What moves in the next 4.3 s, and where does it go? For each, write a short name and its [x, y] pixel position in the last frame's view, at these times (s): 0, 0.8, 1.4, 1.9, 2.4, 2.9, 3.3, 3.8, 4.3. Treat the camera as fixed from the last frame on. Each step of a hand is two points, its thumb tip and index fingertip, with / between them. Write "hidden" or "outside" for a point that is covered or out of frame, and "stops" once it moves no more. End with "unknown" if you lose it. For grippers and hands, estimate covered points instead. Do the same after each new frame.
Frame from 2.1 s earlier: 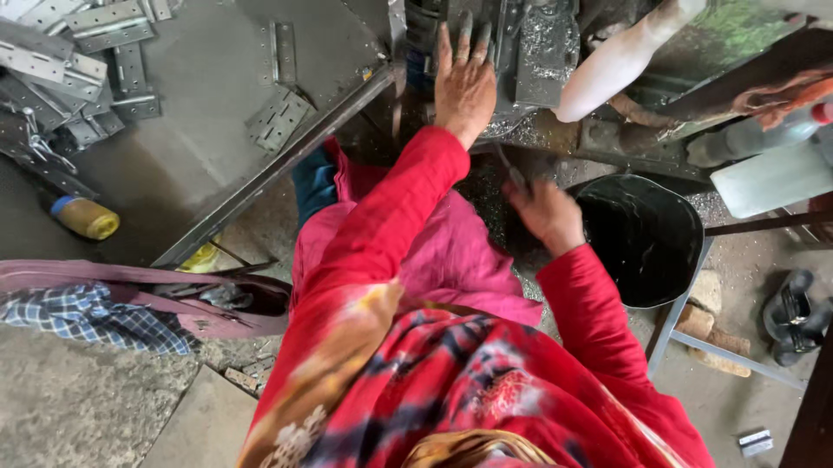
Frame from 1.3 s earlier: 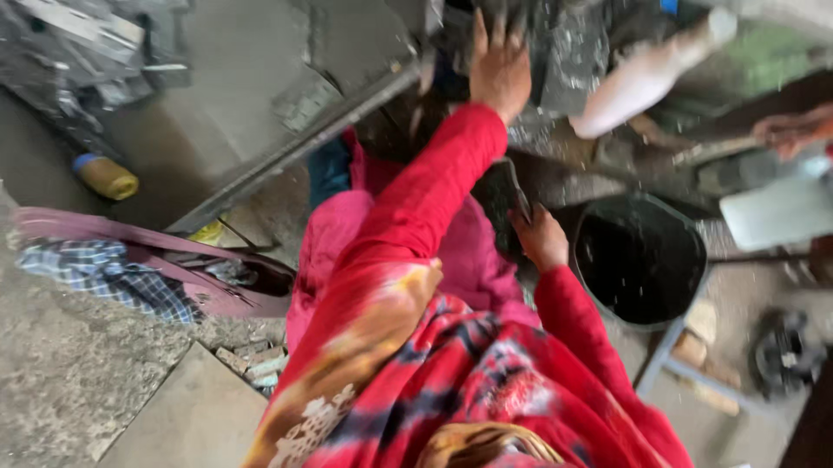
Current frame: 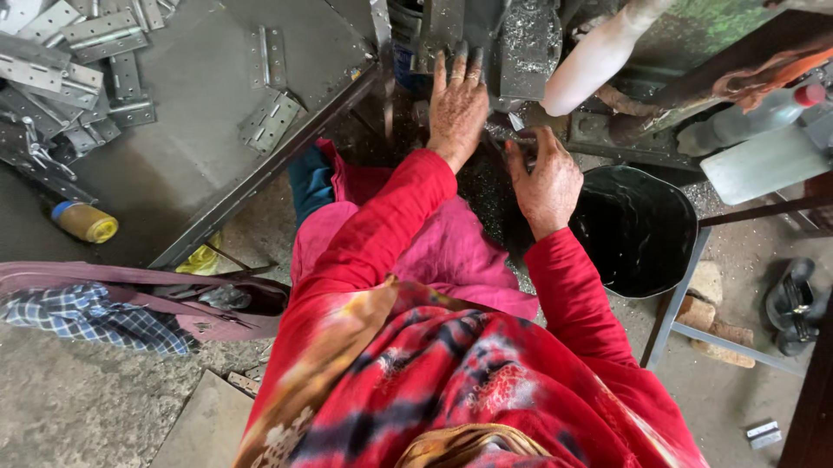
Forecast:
bent metal lever handle: [501, 148] [488, 163] [480, 165] [482, 169] [493, 172] [491, 191] stops
steel hinge: [271, 120] [271, 121] [258, 118] [407, 69] [478, 67] [474, 54] [480, 49] [475, 37] [470, 28]
left hand: [472, 97]/[473, 83] [276, 135]/[251, 113] [264, 132]/[238, 126] [385, 101]/[399, 66] [479, 108]/[484, 82] [485, 90]/[469, 60] [485, 83]/[479, 65] [474, 78]/[477, 50] [476, 62]/[476, 38]
right hand: [509, 141]/[529, 133] [508, 171]/[528, 167] [484, 187]/[501, 174] [478, 196]/[498, 174] [481, 201]/[510, 185] [487, 213]/[506, 214] [500, 212]/[517, 205] [490, 213]/[508, 214] [487, 215]/[501, 221]

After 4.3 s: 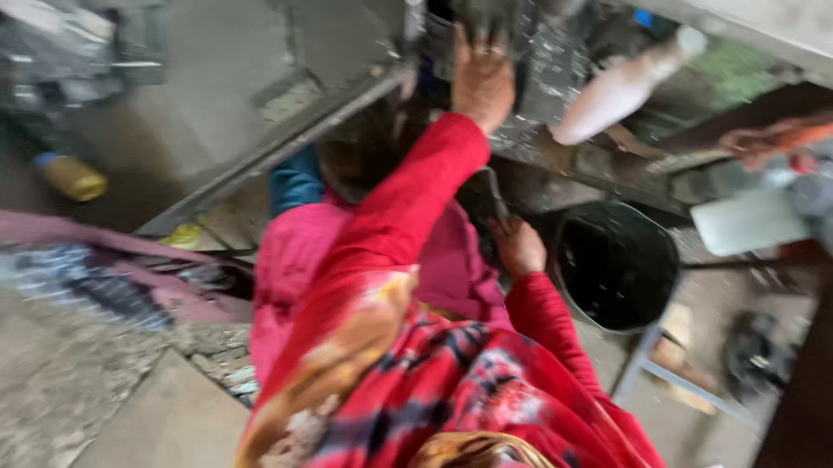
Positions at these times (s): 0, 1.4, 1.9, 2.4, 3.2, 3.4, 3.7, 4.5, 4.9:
bent metal lever handle: [496, 195] [517, 162] [502, 185] [504, 187] [506, 186] [512, 163] [503, 177] [513, 157] [516, 158]
steel hinge: [505, 32] [504, 76] [507, 65] [512, 66] [512, 47] [514, 32] [501, 25] [517, 27] [517, 27]
left hand: [505, 67]/[508, 44] [512, 93]/[506, 59] [505, 98]/[503, 71] [512, 102]/[509, 68] [506, 78]/[503, 55] [509, 63]/[513, 36] [504, 62]/[508, 41] [300, 105]/[272, 66] [286, 89]/[268, 76]
right hand: [491, 220]/[503, 228] [518, 173]/[540, 165] [501, 208]/[520, 212] [501, 206]/[520, 214] [496, 211]/[516, 217] [508, 198]/[530, 204] [497, 207]/[514, 209] [531, 155]/[553, 141] [529, 157]/[551, 144]

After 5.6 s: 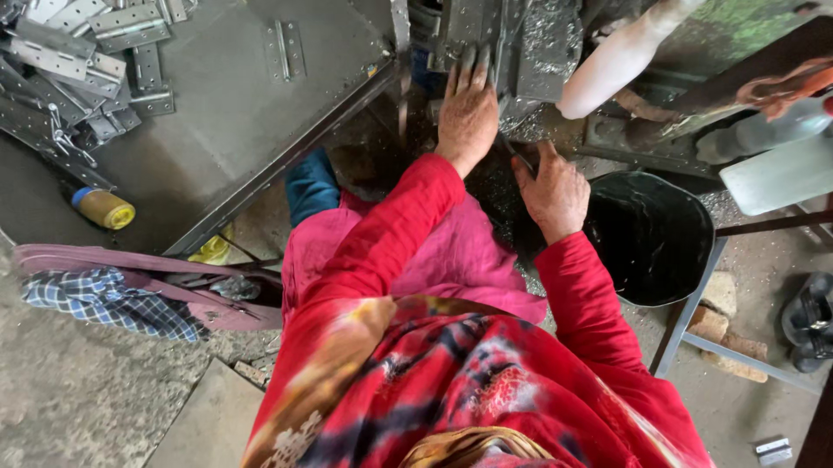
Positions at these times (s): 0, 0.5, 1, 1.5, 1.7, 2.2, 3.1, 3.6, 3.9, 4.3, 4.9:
bent metal lever handle: [513, 152] [506, 170] [506, 164] [515, 153] [522, 152] [513, 144] [513, 162] [507, 170] [506, 176] [507, 180] [512, 170]
steel hinge: [489, 62] [491, 49] [480, 80] hidden hidden hidden [487, 55] [500, 47] [501, 39] [504, 41] [511, 30]
left hand: [498, 96]/[488, 77] [495, 78]/[489, 57] [485, 82]/[480, 49] [397, 237]/[391, 228] [408, 242]/[406, 235] [435, 237]/[435, 234] [498, 95]/[489, 72] [500, 84]/[490, 64] [496, 87]/[488, 66] [497, 78]/[494, 62] [492, 83]/[493, 62]
right hand: [516, 160]/[537, 154] [504, 187]/[524, 188] [506, 195]/[528, 188] [520, 178]/[543, 169] [530, 177]/[551, 173] [526, 178]/[546, 173] [517, 191]/[536, 187] [510, 191]/[526, 197] [507, 191]/[525, 202] [508, 195]/[527, 209] [507, 191]/[526, 202]

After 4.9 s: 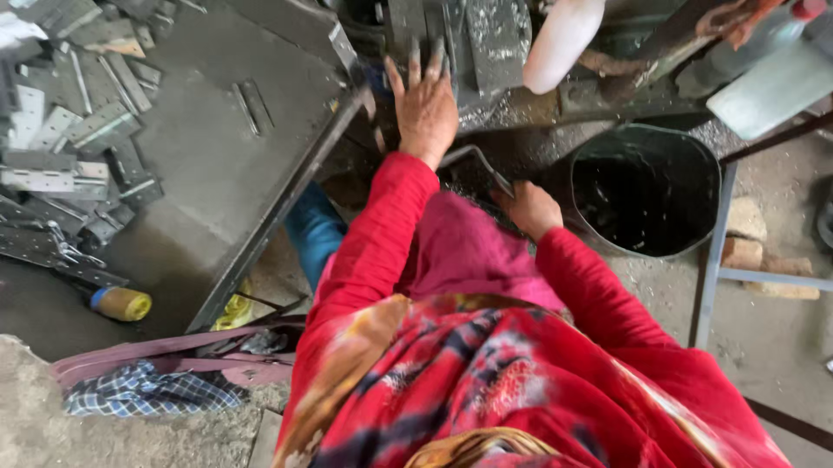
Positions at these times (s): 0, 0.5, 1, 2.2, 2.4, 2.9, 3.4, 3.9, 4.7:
bent metal lever handle: [489, 168] [485, 164] [484, 165] [483, 160] [483, 180] [481, 183] [478, 177] [486, 180] [476, 160]
steel hinge: [440, 39] [430, 29] [428, 26] [450, 87] [441, 78] [434, 56] [432, 50] [437, 34] [428, 28]
left hand: [443, 90]/[440, 68] [436, 74]/[437, 57] [438, 63]/[433, 48] [468, 101]/[443, 75] [454, 101]/[433, 81] [447, 84]/[433, 65] [439, 86]/[432, 68] [439, 85]/[434, 59] [310, 132]/[297, 119]
right hand: [489, 191]/[512, 196] [491, 189]/[512, 191] [490, 183]/[516, 165] [495, 167]/[518, 159] [490, 192]/[515, 200] [482, 202]/[502, 203] [481, 200]/[504, 198] [485, 205]/[507, 206] [491, 176]/[519, 178]

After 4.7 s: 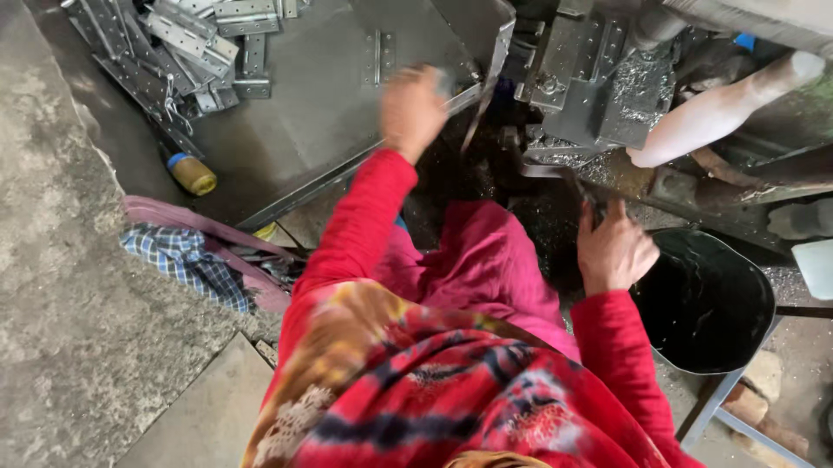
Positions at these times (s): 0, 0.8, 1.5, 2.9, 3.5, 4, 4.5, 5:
bent metal lever handle: [579, 190] [599, 185] [590, 187] [584, 194] [574, 210] [577, 209] [569, 206] [583, 196]
steel hinge: [377, 57] [403, 84] [466, 103] [591, 92] [590, 77] [602, 67] [594, 92] [586, 120]
left hand: [439, 100]/[433, 83] [404, 99]/[388, 75] [439, 102]/[451, 79] [576, 117]/[578, 97] [578, 103]/[580, 86] [579, 100]/[580, 81] [581, 82]/[578, 70] [572, 122]/[584, 96]
right hand: [588, 210]/[613, 224] [606, 192]/[630, 189] [600, 198]/[618, 200] [573, 222]/[594, 234] [571, 229]/[592, 238] [567, 231]/[584, 243] [560, 236]/[580, 242] [589, 188]/[611, 190]

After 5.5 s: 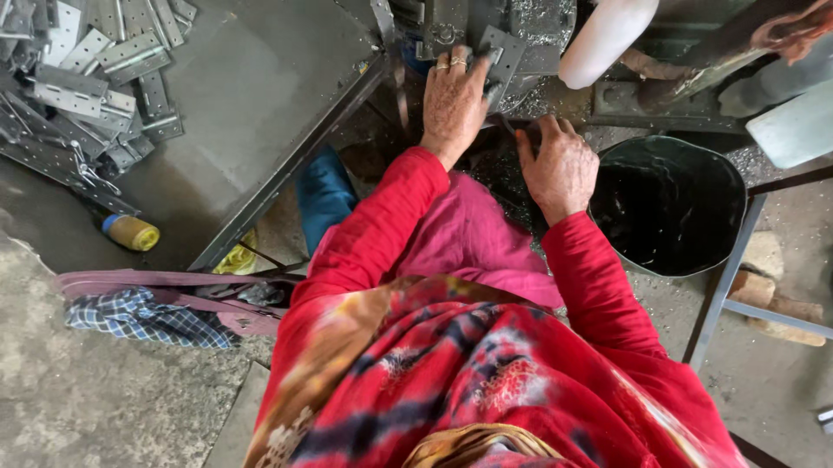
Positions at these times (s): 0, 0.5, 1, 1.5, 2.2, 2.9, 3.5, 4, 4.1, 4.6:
pale pink plastic bottle: [610, 34] [610, 34] [610, 34] [610, 34] [610, 34] [610, 34] [610, 34] outside outside [700, 145]
bent metal lever handle: [509, 129] [498, 132] [501, 131] [508, 154] [498, 150] [507, 153] [504, 154] [551, 90] stops
steel hinge: [497, 62] [494, 48] [475, 49] [479, 40] [473, 23] outside [473, 2] outside stops
left hand: [495, 81]/[483, 43] [482, 58]/[480, 48] [496, 79]/[475, 42] [479, 76]/[470, 55] [478, 65]/[472, 63] [480, 50]/[476, 18] [466, 68]/[464, 36] [336, 212]/[314, 188] [332, 220]/[308, 195] [330, 222]/[305, 194]
right hand: [518, 132]/[537, 130] [512, 138]/[532, 133] [513, 139]/[531, 137] [509, 180]/[530, 181] [505, 181]/[519, 171] [506, 187]/[530, 188] [520, 174]/[524, 172] outside outside [708, 121]/[753, 83]

